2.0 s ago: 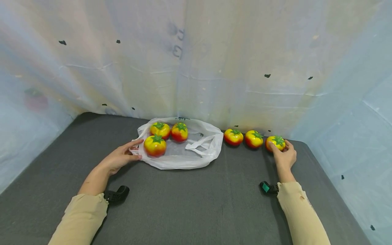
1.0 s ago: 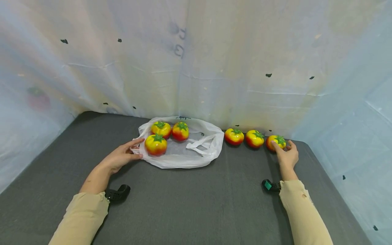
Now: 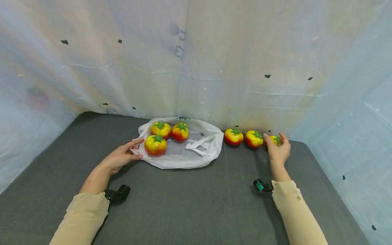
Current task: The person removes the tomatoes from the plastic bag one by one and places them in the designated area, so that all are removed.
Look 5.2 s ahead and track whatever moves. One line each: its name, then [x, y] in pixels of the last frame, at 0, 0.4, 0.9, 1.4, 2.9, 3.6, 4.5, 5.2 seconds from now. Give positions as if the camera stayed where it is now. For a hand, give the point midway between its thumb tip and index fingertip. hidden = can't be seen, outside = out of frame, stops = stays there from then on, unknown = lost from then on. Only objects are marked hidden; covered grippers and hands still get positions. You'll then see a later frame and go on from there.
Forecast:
right hand: [271, 133] [264, 133] [255, 131] [246, 127] [218, 125] [205, 125] [186, 126] [181, 129]

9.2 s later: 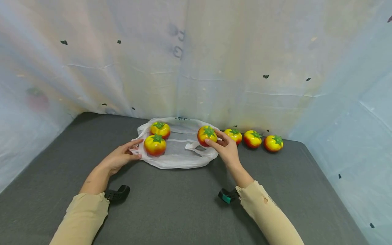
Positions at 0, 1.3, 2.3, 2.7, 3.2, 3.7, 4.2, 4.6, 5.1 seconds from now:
red and yellow tomato: [207, 136] [229, 140] [231, 151] stops
right hand: [208, 135] [230, 140] [232, 150] [232, 150] [234, 149] [237, 146] [236, 141] [234, 138] [225, 137]

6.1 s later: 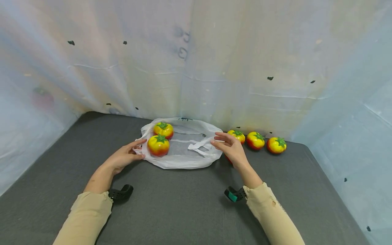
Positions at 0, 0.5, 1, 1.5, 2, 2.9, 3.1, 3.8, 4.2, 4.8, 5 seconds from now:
right hand: [211, 138] [204, 139] [194, 142] [186, 143] [178, 144] [169, 144] [167, 142] [161, 143] stops

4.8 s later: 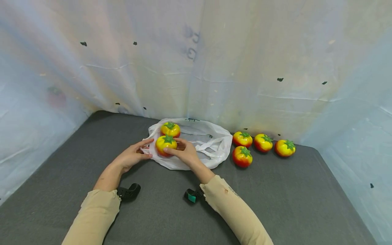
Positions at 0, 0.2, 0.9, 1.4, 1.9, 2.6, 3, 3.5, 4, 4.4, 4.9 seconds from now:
red and yellow tomato: [166, 145] [168, 145] [175, 146] [181, 146] [185, 145] [193, 145] [198, 144] [204, 143] [208, 142] [213, 142] [218, 142]
right hand: [166, 144] [168, 145] [175, 145] [181, 146] [186, 146] [194, 145] [199, 144] [206, 143] [210, 142] [214, 142] [220, 141]

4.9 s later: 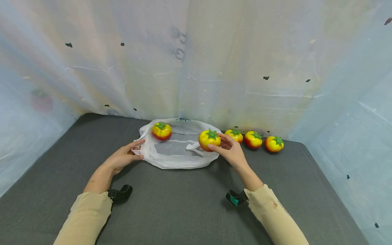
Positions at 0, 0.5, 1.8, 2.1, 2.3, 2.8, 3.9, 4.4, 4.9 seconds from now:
red and yellow tomato: [209, 140] [216, 140] [243, 138] [249, 139] [253, 141] [255, 147] [254, 155] stops
right hand: [211, 140] [218, 140] [246, 139] [252, 139] [256, 140] [259, 146] [255, 154] [257, 154] [262, 151]

